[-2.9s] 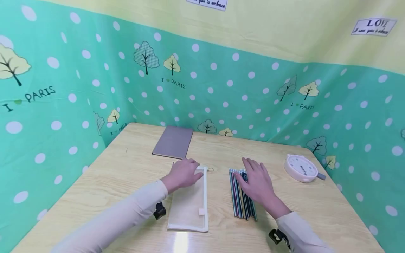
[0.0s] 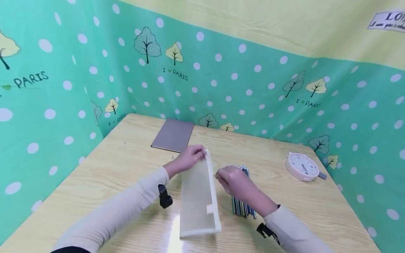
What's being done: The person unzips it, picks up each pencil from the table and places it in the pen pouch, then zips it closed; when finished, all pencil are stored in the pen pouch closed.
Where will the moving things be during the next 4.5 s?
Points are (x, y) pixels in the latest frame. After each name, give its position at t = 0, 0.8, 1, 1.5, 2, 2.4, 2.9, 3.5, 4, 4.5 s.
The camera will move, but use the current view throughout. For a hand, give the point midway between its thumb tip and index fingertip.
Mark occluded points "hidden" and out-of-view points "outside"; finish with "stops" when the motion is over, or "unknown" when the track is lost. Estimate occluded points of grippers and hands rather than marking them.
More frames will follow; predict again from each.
translucent zippered pen pouch: (199, 195) (200, 175) (206, 174) (206, 171) (200, 167) (203, 165) (200, 166) (198, 165) (200, 167) (202, 166)
light blue pencil: hidden hidden hidden hidden hidden (251, 191) (252, 192) (251, 172) (218, 149) (214, 150)
left hand: (203, 157) (185, 143) (192, 145) (198, 160) (194, 161) (197, 157) stops
right hand: (215, 180) (230, 191) (230, 188) (214, 191) (222, 175) (249, 177) (249, 177) (254, 153) (232, 132) (216, 138)

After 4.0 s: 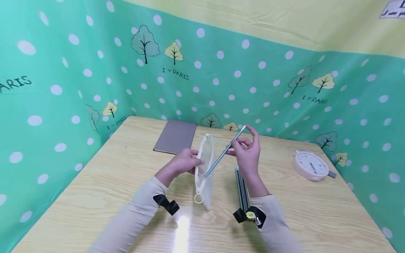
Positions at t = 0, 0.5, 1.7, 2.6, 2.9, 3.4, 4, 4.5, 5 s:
light blue pencil: (224, 153) (219, 154) (207, 168) (206, 167) (205, 167) (204, 168) (206, 167) stops
dark blue striped pencil: hidden hidden hidden (257, 193) (257, 193) (258, 194) (233, 153) (222, 153) (217, 155)
right hand: (238, 133) (221, 141) (215, 149) (254, 173) (253, 176) (253, 174) (247, 133) (234, 132) (217, 142)

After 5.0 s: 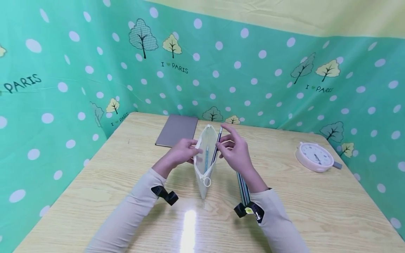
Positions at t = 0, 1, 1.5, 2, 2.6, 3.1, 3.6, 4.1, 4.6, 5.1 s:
dark blue striped pencil: (216, 148) (212, 152) (207, 160) stops
dark blue striped pencil: hidden hidden hidden (255, 186) (256, 185) (253, 169) (235, 150) (231, 140) (225, 143) (219, 147)
right hand: (216, 135) (212, 138) (222, 136) (246, 160) (249, 164) (252, 144) (245, 125) (248, 120) (239, 122) (220, 134)

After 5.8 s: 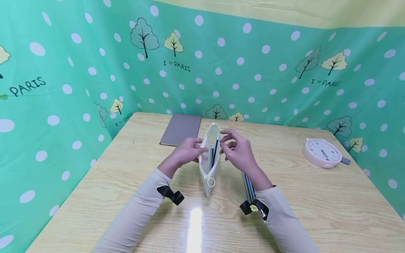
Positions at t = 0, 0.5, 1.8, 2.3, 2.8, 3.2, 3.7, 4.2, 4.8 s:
dark blue striped pencil: (216, 150) (211, 158) hidden hidden hidden hidden hidden hidden hidden
black striped pencil: hidden hidden (262, 179) (249, 152) (235, 141) (230, 140) (221, 147) (221, 149) (219, 151)
right hand: (219, 138) (235, 134) (252, 155) (253, 131) (247, 123) (241, 122) (220, 139) (219, 144) (224, 142)

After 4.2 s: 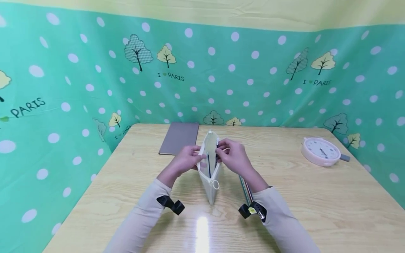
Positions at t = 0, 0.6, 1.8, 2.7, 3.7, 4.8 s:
dark blue striped pencil: hidden hidden (264, 191) (230, 143) (217, 154) hidden
right hand: (214, 149) (219, 147) (250, 166) (245, 124) (216, 145) (225, 141)

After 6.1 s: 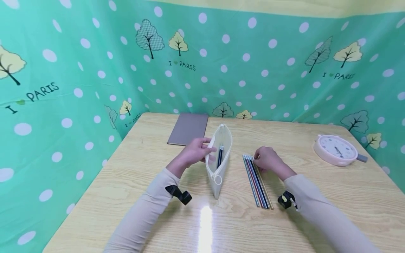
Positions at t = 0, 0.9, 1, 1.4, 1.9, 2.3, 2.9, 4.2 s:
yellow pencil: (263, 184) (248, 144) (245, 142) (234, 143) (230, 146) (224, 149) (223, 154) (220, 160)
right hand: (253, 163) (259, 118) (258, 118) (249, 120) (237, 126) (225, 137) (224, 141) (249, 165)

